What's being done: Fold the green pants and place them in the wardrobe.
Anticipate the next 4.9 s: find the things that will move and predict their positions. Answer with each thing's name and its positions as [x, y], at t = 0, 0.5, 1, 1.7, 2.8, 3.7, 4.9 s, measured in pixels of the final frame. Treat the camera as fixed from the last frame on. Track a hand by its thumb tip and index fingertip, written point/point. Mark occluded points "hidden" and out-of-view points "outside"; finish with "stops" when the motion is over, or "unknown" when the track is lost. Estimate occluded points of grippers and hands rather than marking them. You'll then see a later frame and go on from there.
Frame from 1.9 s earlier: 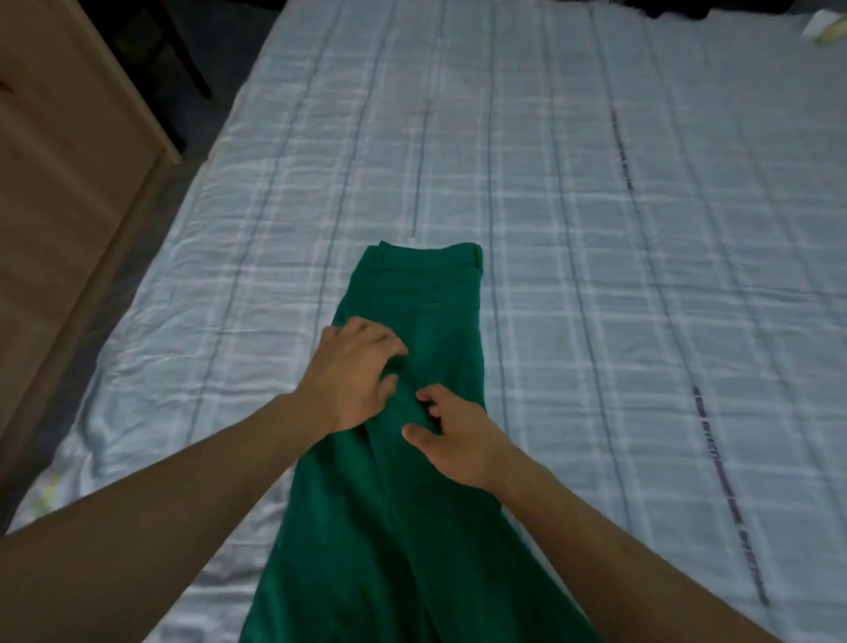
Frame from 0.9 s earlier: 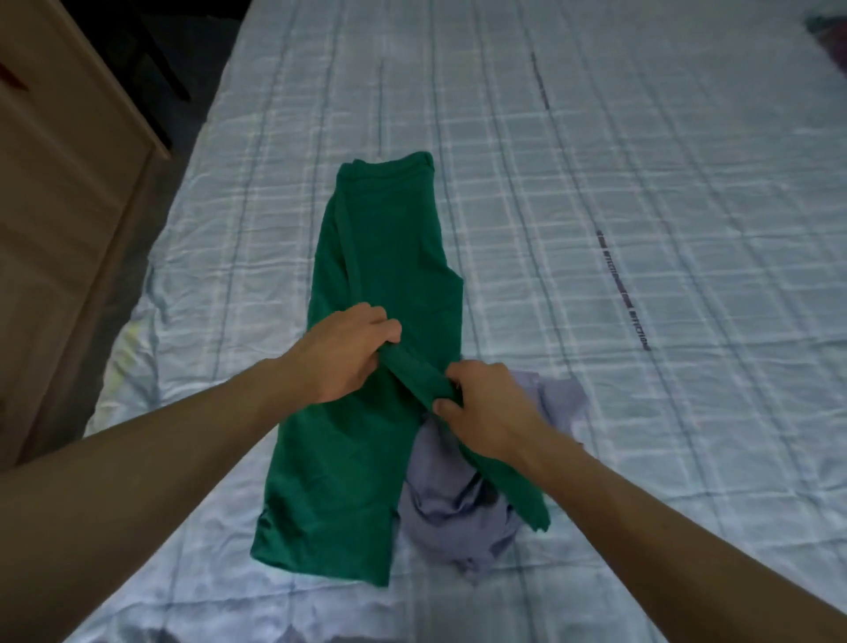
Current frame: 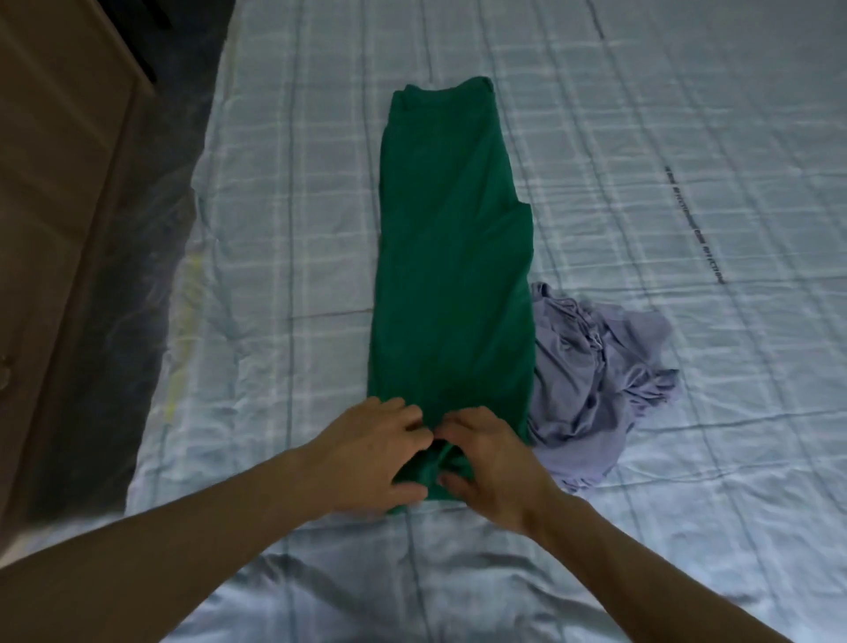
green pants: [453, 292] [451, 291] [451, 280] [560, 364] [449, 244] [445, 233] [444, 175]
left hand: [429, 491]/[425, 446] [366, 474]/[391, 468] [369, 473]/[381, 446] [421, 595]/[458, 559] [401, 152]/[394, 133] [434, 272]/[429, 246] [412, 138]/[405, 122]
right hand: [441, 475]/[430, 433] [459, 490]/[432, 433] [513, 462]/[500, 440] [700, 535]/[700, 546] [478, 162]/[493, 116] [454, 258]/[454, 236] [478, 149]/[481, 125]

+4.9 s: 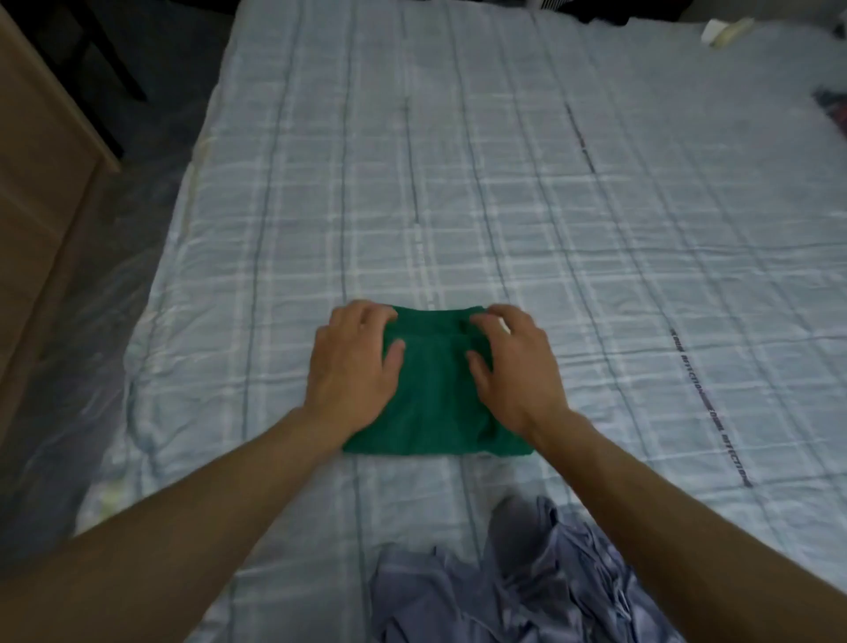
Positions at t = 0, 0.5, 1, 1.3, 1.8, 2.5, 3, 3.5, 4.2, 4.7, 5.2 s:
green pants: [434, 382] [435, 379] [438, 377] [438, 380] outside hidden hidden hidden hidden hidden hidden
left hand: [397, 341]/[388, 317] [415, 398]/[408, 353] [373, 439]/[392, 398] [352, 437]/[382, 404] outside unknown
right hand: [474, 353]/[478, 321] [448, 398]/[456, 349] [466, 442]/[462, 393] [485, 423]/[474, 398] outside unknown

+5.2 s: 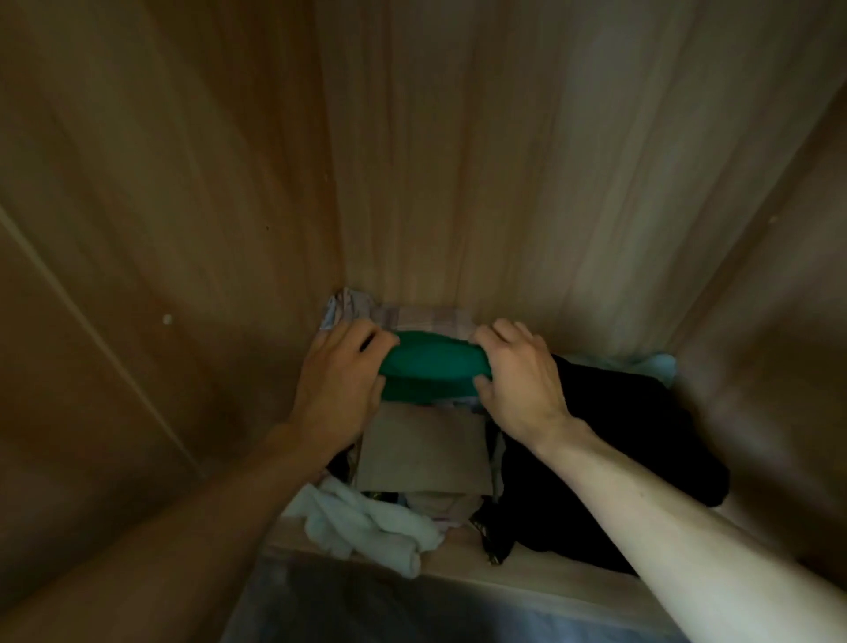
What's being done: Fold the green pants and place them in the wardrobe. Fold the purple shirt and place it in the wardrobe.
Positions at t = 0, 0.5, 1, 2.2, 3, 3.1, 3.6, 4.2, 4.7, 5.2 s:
green pants: [431, 366] [430, 450] [429, 447] [429, 447] [429, 447] [429, 447] [429, 447] hidden hidden hidden
left hand: [365, 384]/[385, 353] [388, 513]/[402, 465] [407, 538]/[431, 448] unknown
right hand: [481, 385]/[473, 352] [438, 515]/[447, 455] [431, 517]/[435, 444] unknown

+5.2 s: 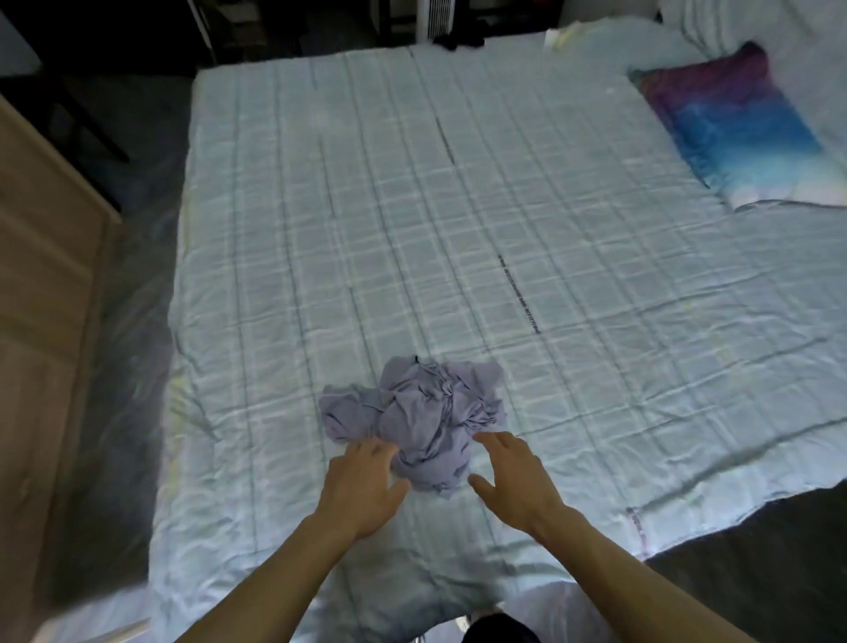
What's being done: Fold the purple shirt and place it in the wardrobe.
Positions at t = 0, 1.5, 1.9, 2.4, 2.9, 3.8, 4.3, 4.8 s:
purple shirt: [423, 416] [438, 408] [438, 345] [454, 196] [507, 109] [653, 153] [587, 193] [561, 230]
left hand: [409, 475]/[397, 448] [400, 350]/[397, 360] [383, 197]/[385, 208] outside outside [507, 176]/[529, 161] outside outside
right hand: [469, 470]/[476, 427] [480, 347]/[475, 352] [514, 201]/[509, 204] outside unknown

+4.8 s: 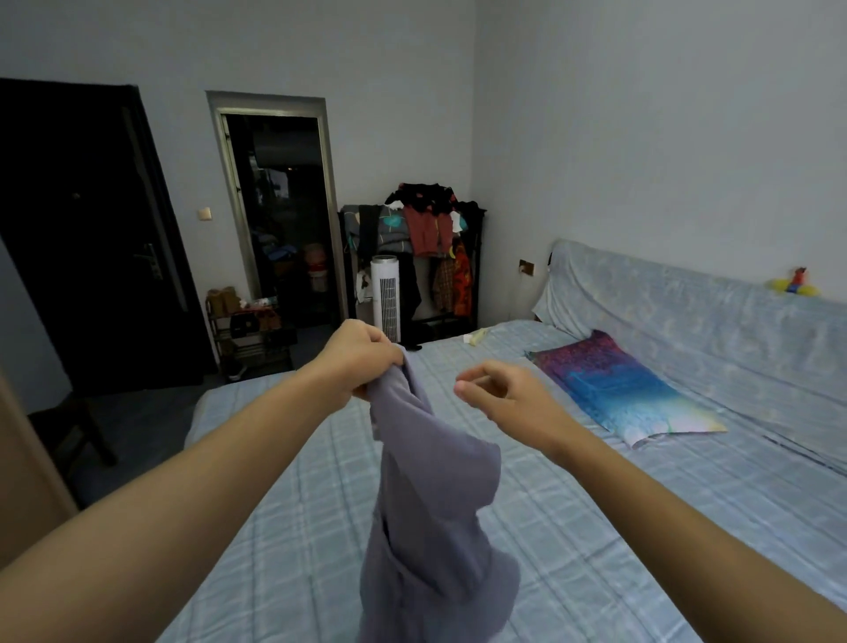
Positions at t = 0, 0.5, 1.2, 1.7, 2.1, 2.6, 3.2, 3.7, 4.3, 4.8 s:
purple shirt: [434, 517] [413, 510] [457, 519] [453, 514] [431, 493] [460, 512] [439, 498] [439, 510] [477, 514] [423, 504]
left hand: [397, 358]/[400, 364] [399, 353]/[389, 344] [453, 401]/[460, 366] [443, 367]/[449, 380] [377, 382]/[381, 399] [456, 389]/[457, 360] [445, 344]/[450, 352] [369, 387]/[396, 377] [456, 367]/[458, 383] [421, 321]/[431, 336]
right hand: [453, 386]/[457, 386] [464, 415]/[452, 418] [473, 383]/[445, 376] [468, 440]/[466, 417] [484, 357]/[484, 374] [440, 364]/[439, 365] [453, 457]/[458, 456] [455, 377]/[471, 399] [471, 376]/[482, 403] [435, 529]/[441, 465]

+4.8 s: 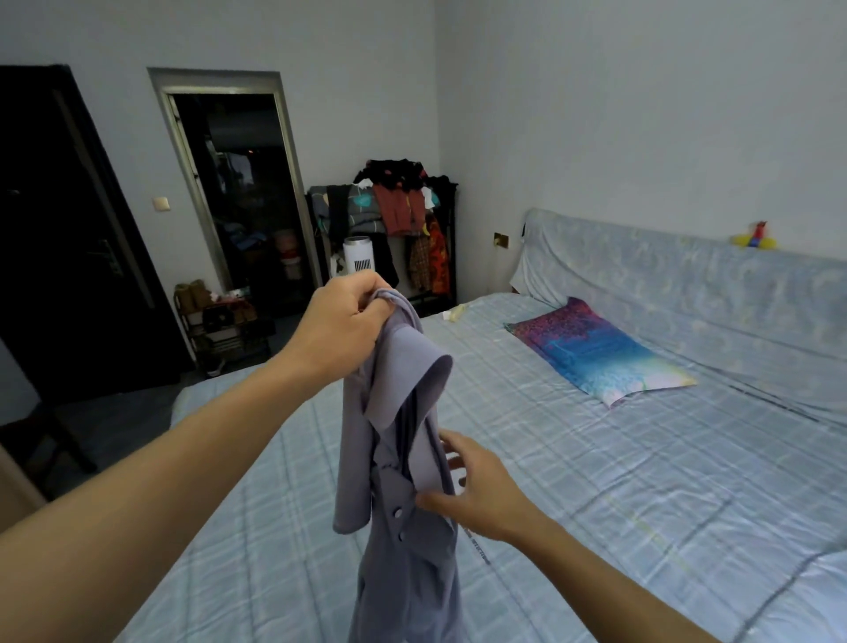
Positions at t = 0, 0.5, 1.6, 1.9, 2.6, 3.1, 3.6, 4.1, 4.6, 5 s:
purple shirt: [400, 477] [350, 473] [427, 474] [406, 466] [367, 453] [372, 473] [364, 471] [382, 465] [368, 458] [372, 454]
left hand: [385, 293]/[396, 309] [247, 303]/[260, 317] [420, 441]/[376, 394] [353, 427]/[349, 429] [290, 357]/[290, 343] [267, 492]/[305, 333] [263, 401]/[294, 361] [269, 377]/[284, 371] [264, 341]/[265, 338] [277, 319]/[295, 325]
right hand: [414, 501]/[418, 438] [453, 429]/[436, 427] [395, 271]/[385, 293] [445, 260]/[425, 275] [463, 286]/[449, 296] [451, 308]/[441, 317] [452, 331]/[456, 310] [458, 307]/[458, 306] [469, 294]/[461, 295] [460, 296]/[450, 295]

